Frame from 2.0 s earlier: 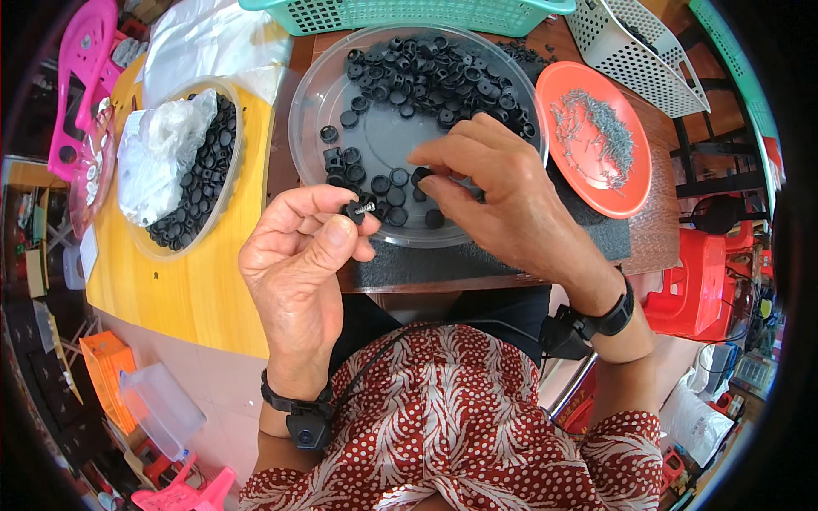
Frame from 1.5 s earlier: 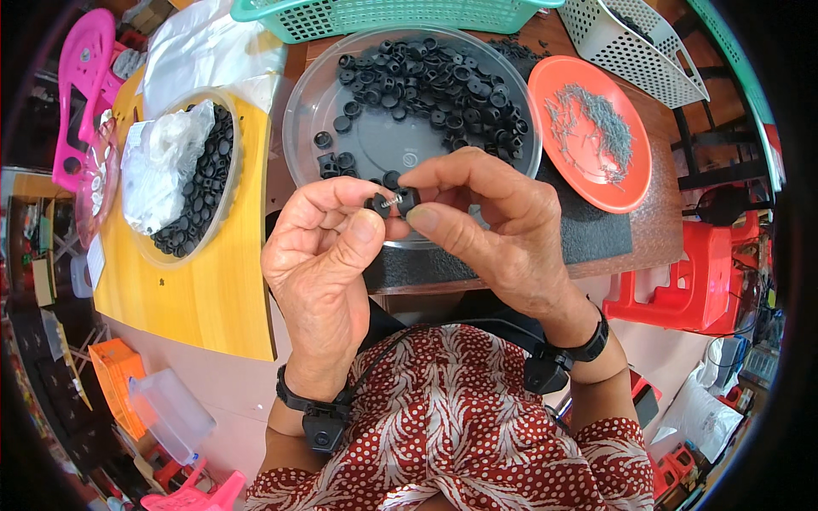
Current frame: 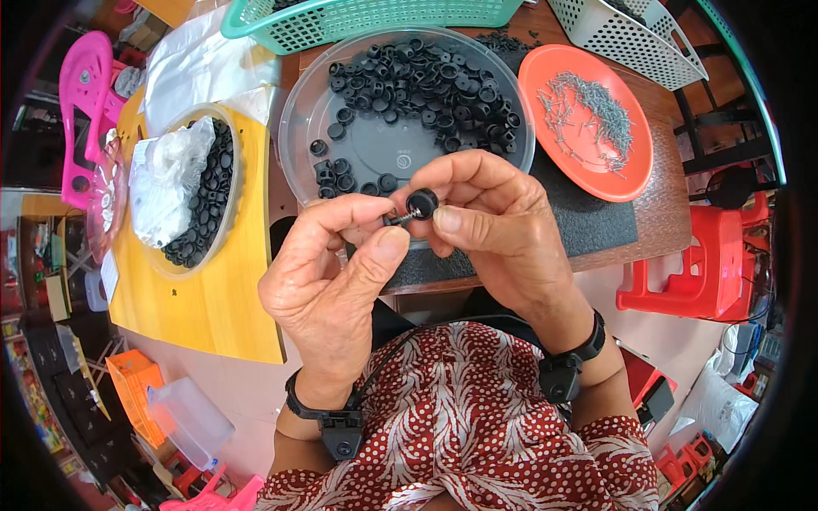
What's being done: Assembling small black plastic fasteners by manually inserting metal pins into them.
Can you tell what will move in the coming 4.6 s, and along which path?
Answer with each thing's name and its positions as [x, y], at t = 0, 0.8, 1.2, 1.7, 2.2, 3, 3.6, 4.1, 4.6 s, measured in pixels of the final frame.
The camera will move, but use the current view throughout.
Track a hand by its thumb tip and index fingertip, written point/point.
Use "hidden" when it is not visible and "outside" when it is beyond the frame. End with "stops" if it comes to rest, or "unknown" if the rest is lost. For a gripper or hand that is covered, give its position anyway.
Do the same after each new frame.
black plastic cap with metal pin: [392, 220] [396, 213] [405, 215] [407, 220] [404, 223] [405, 225] [412, 221] stops
black plastic socket piece: [422, 203] [415, 203] [419, 205] [418, 209] [414, 213] [409, 216] [416, 212] stops
left hand: [399, 235]/[378, 204] [406, 226]/[382, 203] [414, 226]/[390, 203] [417, 232]/[393, 202] [419, 240]/[394, 204] [420, 243]/[399, 198] [432, 236]/[405, 196] [436, 241]/[407, 203] [435, 237]/[391, 195]
right hand: [437, 216]/[422, 177] [434, 217]/[419, 182] [437, 209]/[421, 180] [435, 205]/[422, 182] [432, 210]/[424, 195] [430, 219]/[423, 207] [434, 221]/[431, 206] [438, 217]/[437, 204] [438, 218]/[438, 208]

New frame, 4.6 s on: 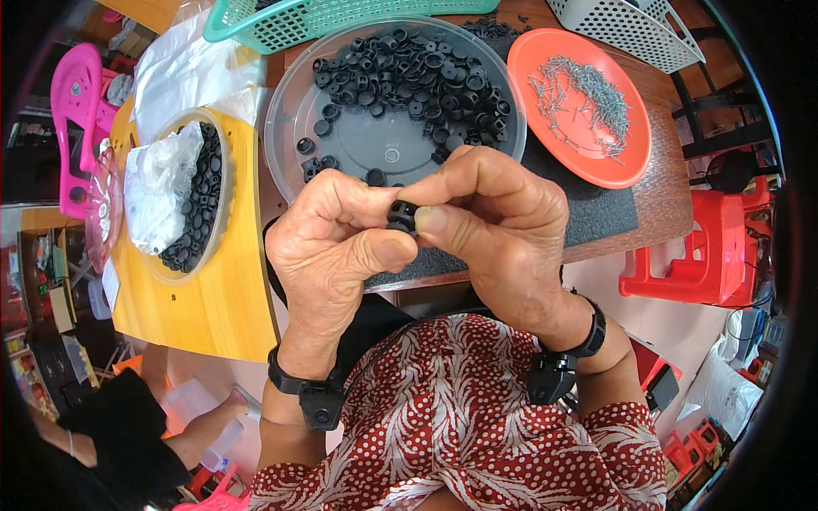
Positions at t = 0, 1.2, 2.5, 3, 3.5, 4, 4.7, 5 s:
black plastic round cap: hidden hidden [400, 185] [405, 187] [393, 197] [407, 204] [415, 207] [413, 213]
small metal pin: hidden hidden hidden hidden hidden hidden [501, 171] [435, 209]
left hand: [420, 237]/[375, 195] [379, 232]/[336, 175] [384, 182]/[390, 161] [393, 196]/[396, 185] [403, 210]/[383, 183] [407, 216]/[391, 181] [403, 223]/[405, 181] [406, 226]/[405, 184]
right hand: [425, 216]/[424, 207] [538, 69]/[531, 64] [606, 83]/[598, 67] [597, 135]/[594, 125] [577, 148]/[574, 140] [581, 146]/[582, 137] [521, 183]/[521, 156] [450, 224]/[454, 202]

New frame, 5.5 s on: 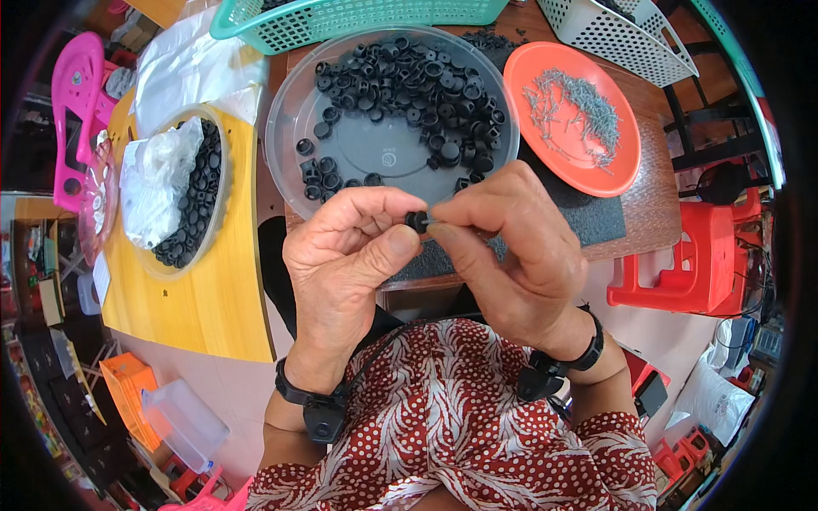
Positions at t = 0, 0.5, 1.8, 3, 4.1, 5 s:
black plastic round cap: [415, 222] [353, 199] [331, 206] [375, 218] [393, 220] [391, 217]
small metal pin: [427, 222] [367, 193] [343, 201] [391, 213] [404, 215] [399, 211]
black plastic socket piece: hidden hidden [398, 189] [418, 203] [410, 208] [406, 206]
left hand: [418, 231]/[410, 197] [346, 207]/[342, 179] [324, 208]/[323, 187] [375, 229]/[367, 200] [398, 232]/[376, 208] [397, 225]/[376, 210]
right hand: [453, 223]/[453, 215] [425, 196]/[414, 163] [417, 195]/[408, 178] [426, 219]/[426, 183] [424, 235]/[423, 184] [424, 214]/[417, 182]

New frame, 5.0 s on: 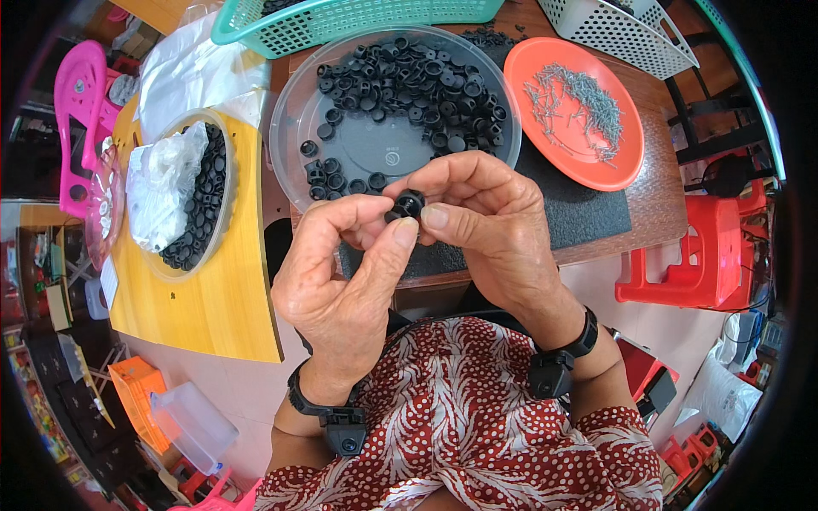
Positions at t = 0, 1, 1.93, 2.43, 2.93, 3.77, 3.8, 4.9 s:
left hand: [401, 223]/[379, 208] [415, 236]/[389, 193] [412, 229]/[386, 212] [407, 228]/[386, 212] [402, 228]/[379, 209] unknown

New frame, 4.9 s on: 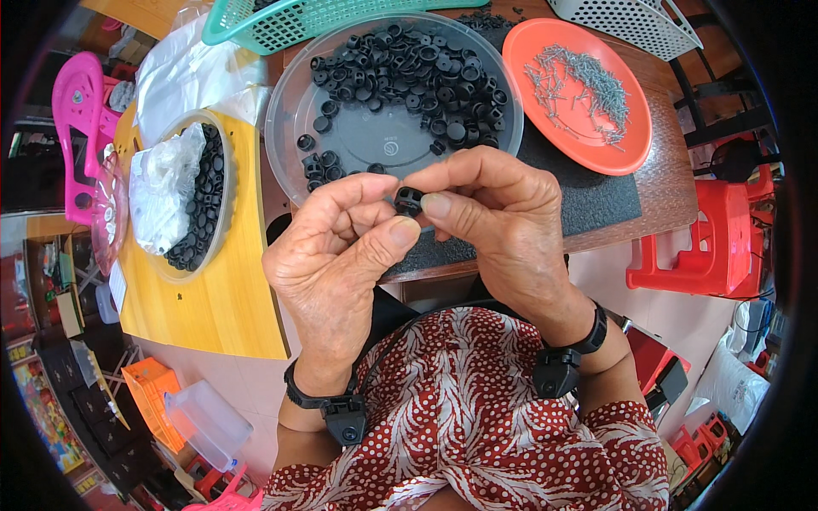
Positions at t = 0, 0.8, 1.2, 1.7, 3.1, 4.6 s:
black plastic round cap: [405, 207] [407, 214] [408, 208] [406, 202] [407, 213] [602, 70]
black plastic socket piece: [409, 199] [409, 206] [411, 199] [407, 193] [412, 205] [605, 70]
left hand: [415, 221]/[383, 177] [417, 229]/[393, 184] [423, 224]/[390, 178] [420, 215]/[387, 178] [433, 222]/[395, 189] [354, 206]/[337, 176]
right hand: [429, 201]/[420, 181] [428, 206]/[421, 188] [428, 202]/[421, 184] [425, 198]/[420, 183] [426, 211]/[428, 195] [586, 78]/[606, 64]

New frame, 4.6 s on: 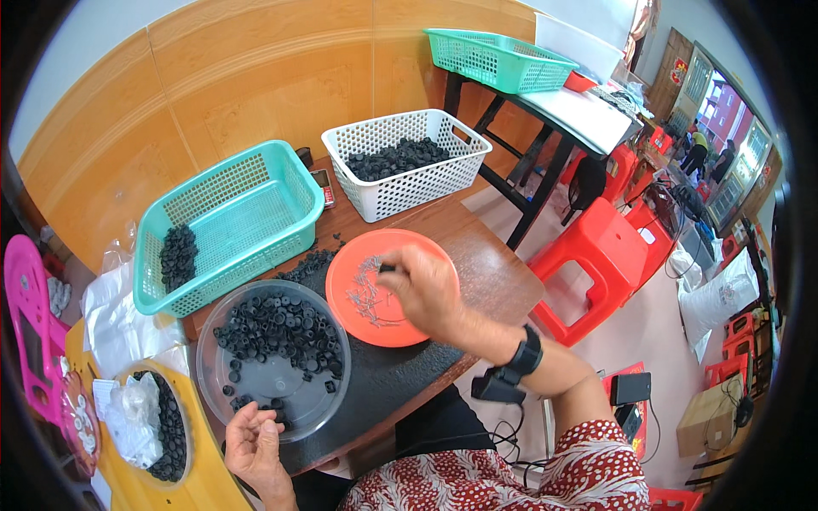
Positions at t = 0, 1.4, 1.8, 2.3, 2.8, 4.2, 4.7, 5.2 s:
black plastic round cap: hidden hidden hidden hidden [268, 396] [291, 406] [297, 408] [306, 417]
left hand: [270, 422]/[253, 405] [240, 362]/[248, 338] [248, 383]/[251, 369] [281, 387]/[271, 382] [267, 407]/[263, 394] [292, 415]/[283, 393] [299, 415]/[288, 395] [310, 424]/[299, 409]
right hand: [379, 280]/[387, 263] [421, 281]/[414, 273] [428, 291]/[422, 285] [425, 308]/[417, 304] [411, 294]/[396, 292] [317, 406]/[307, 386] [315, 405]/[308, 386] [317, 412]/[310, 399]

